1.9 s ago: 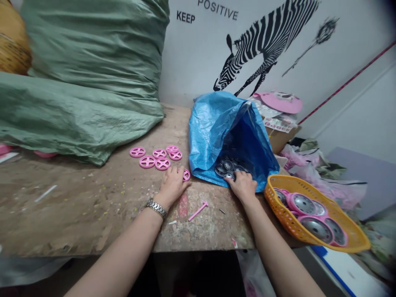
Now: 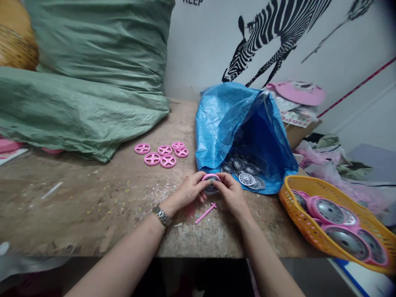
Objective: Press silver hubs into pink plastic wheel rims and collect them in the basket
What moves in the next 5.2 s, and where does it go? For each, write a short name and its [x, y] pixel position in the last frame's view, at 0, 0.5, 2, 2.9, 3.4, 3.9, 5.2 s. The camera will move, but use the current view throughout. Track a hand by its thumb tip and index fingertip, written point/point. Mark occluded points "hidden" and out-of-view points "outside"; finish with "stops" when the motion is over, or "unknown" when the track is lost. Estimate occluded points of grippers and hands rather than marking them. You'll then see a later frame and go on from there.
pink wheel rim: [211, 182] [211, 181] [295, 203] hidden hidden hidden hidden
pink wheel rim: [178, 146] [178, 146] [178, 146] [178, 146] [178, 146] [178, 146] [192, 166]
pink wheel rim: [168, 161] [168, 161] [168, 161] hidden hidden hidden [189, 188]
pink wheel rim: [142, 148] [142, 148] [142, 148] [142, 148] hidden hidden [159, 171]
left hand: [213, 181]/[212, 183] [212, 188]/[212, 185] [195, 171]/[198, 172] [162, 152]/[166, 144] [156, 150]/[159, 142] [153, 150]/[154, 142] [180, 157]/[183, 155]
right hand: [212, 180]/[213, 178] [212, 182]/[211, 180] [267, 193]/[266, 181] unknown

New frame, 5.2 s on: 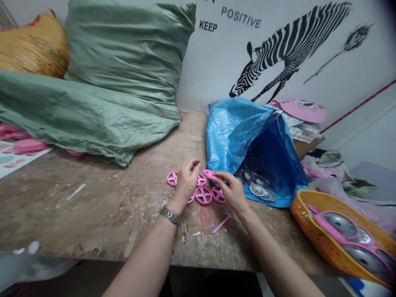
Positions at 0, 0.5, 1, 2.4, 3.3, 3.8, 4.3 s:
pink wheel rim: [210, 174] [218, 181] [216, 180] [221, 189] [226, 190] stops
silver hub: hidden [262, 189] [257, 187] [230, 187] [227, 190] [227, 193] [227, 189]
left hand: [200, 165]/[202, 163] [219, 180]/[221, 181] [219, 178]/[217, 178] [227, 187]/[223, 185] [228, 193]/[229, 189] [229, 186]/[228, 193] [228, 193]/[229, 188]
right hand: [214, 177]/[211, 177] [227, 176]/[221, 183] [254, 187]/[261, 183] [236, 182]/[236, 186] [230, 186]/[227, 183] [229, 189]/[228, 189] [229, 187]/[228, 188]

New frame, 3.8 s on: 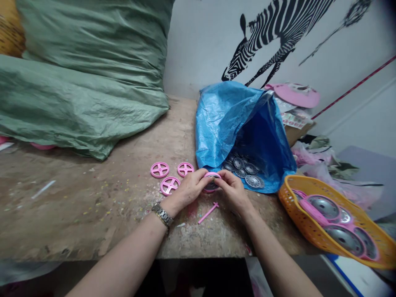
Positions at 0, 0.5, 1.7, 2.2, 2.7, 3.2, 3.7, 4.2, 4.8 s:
pink wheel rim: [212, 181] [212, 180] [328, 208] [325, 209] stops
pink wheel rim: [186, 169] [186, 169] [186, 169] [190, 168] [194, 170] [206, 170] [205, 173] [207, 178] [214, 181]
silver hub: [212, 183] [212, 179] [326, 207] [324, 211] stops
silver hub: [254, 181] [254, 181] [254, 181] [253, 181] [253, 181] [250, 180] [252, 175] [232, 176] [222, 180]
left hand: [214, 176]/[213, 183] [213, 183]/[215, 178] [192, 175]/[188, 165] [192, 173]/[190, 173] [195, 171]/[193, 173] [207, 169]/[201, 175] [202, 165]/[204, 170] [216, 187]/[210, 189] [217, 185]/[215, 178]
right hand: [214, 179]/[213, 179] [214, 177]/[214, 177] [334, 207]/[334, 198] [252, 188]/[250, 181] [253, 185]/[250, 182] [248, 181]/[251, 177] [255, 175]/[254, 174] [236, 173]/[237, 175] [226, 176]/[227, 178]

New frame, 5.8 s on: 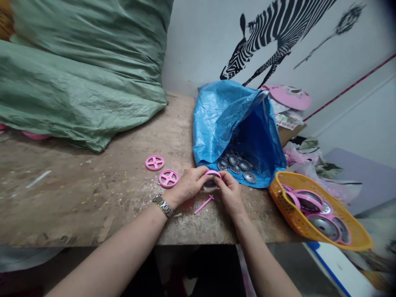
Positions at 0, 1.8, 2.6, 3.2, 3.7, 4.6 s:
pink wheel rim: [212, 179] [314, 200] hidden hidden hidden hidden
pink wheel rim: [210, 178] [210, 178] [210, 178] [213, 186] [220, 188] [222, 185]
silver hub: [212, 181] [316, 200] hidden hidden hidden hidden
silver hub: hidden hidden hidden [247, 176] [237, 177] [237, 176]
silver hub: hidden hidden hidden hidden [238, 180] [228, 189]
left hand: [213, 175]/[212, 181] [202, 194]/[196, 175] [213, 186]/[205, 176] [213, 190]/[206, 187] [214, 188]/[211, 188] [216, 185]/[212, 188]
right hand: [214, 177]/[213, 177] [326, 196]/[330, 195] [242, 174]/[248, 172] [248, 176]/[245, 175] [244, 176]/[243, 178] [246, 180]/[243, 173]

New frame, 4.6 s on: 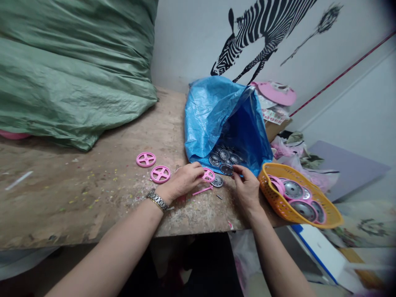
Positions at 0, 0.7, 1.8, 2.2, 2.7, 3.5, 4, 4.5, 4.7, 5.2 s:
pink wheel rim: [208, 175] [210, 178] [212, 174] [212, 177] [213, 178] [305, 166] hidden hidden hidden hidden
pink wheel rim: [182, 172] [182, 172] [182, 172] [182, 172] [182, 172] [182, 172] [182, 172] [184, 173] [184, 174] [200, 187]
silver hub: [227, 169] [212, 174] [213, 176] [213, 180] [212, 177] [298, 167] hidden hidden hidden hidden
silver hub: [217, 182] [217, 182] [217, 182] [217, 182] [217, 182] [217, 182] [217, 182] [214, 178] [218, 176] [223, 189]
left hand: [207, 179]/[203, 182] [211, 182]/[211, 180] [211, 176]/[215, 176] [213, 176]/[213, 181] [214, 183]/[215, 179] [195, 162]/[195, 159] [182, 184]/[180, 170] [190, 181]/[188, 172] [190, 180]/[189, 166] [206, 198]/[208, 175]
right hand: [235, 172]/[232, 167] [223, 182]/[214, 179] [214, 176]/[212, 173] [214, 178]/[212, 179] [215, 175]/[213, 178] [299, 166]/[299, 166] [229, 182]/[226, 179] [210, 182]/[216, 181] [218, 179]/[217, 179] [225, 187]/[217, 185]

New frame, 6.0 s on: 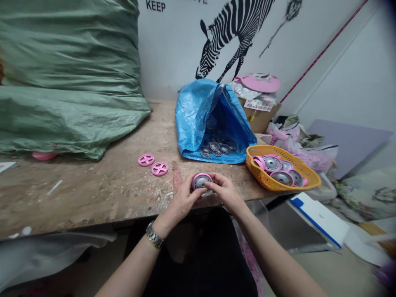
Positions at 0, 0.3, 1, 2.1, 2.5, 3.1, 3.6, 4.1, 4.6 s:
pink wheel rim: [202, 182] [202, 184] [206, 188] [288, 148] hidden hidden hidden hidden hidden
pink wheel rim: [160, 168] [160, 168] [160, 168] [160, 168] [161, 168] [170, 173] [176, 182] [183, 182] [192, 190]
silver hub: [202, 182] [202, 184] [206, 188] [287, 150] hidden hidden hidden hidden hidden
silver hub: hidden hidden hidden hidden hidden hidden [206, 154] [201, 170] [193, 188]
left hand: [205, 188]/[203, 176] [204, 190]/[204, 181] [207, 195]/[204, 178] [183, 180]/[184, 171] [166, 174]/[158, 167] [173, 177]/[170, 172] [180, 187]/[179, 179] [186, 188]/[182, 175] [195, 195]/[194, 183]
right hand: [204, 183]/[203, 178] [205, 186]/[202, 181] [207, 190]/[205, 185] [286, 149]/[287, 146] [255, 162]/[251, 158] [212, 157]/[210, 155] [210, 150]/[206, 150] [210, 171]/[203, 167] [204, 192]/[191, 183]

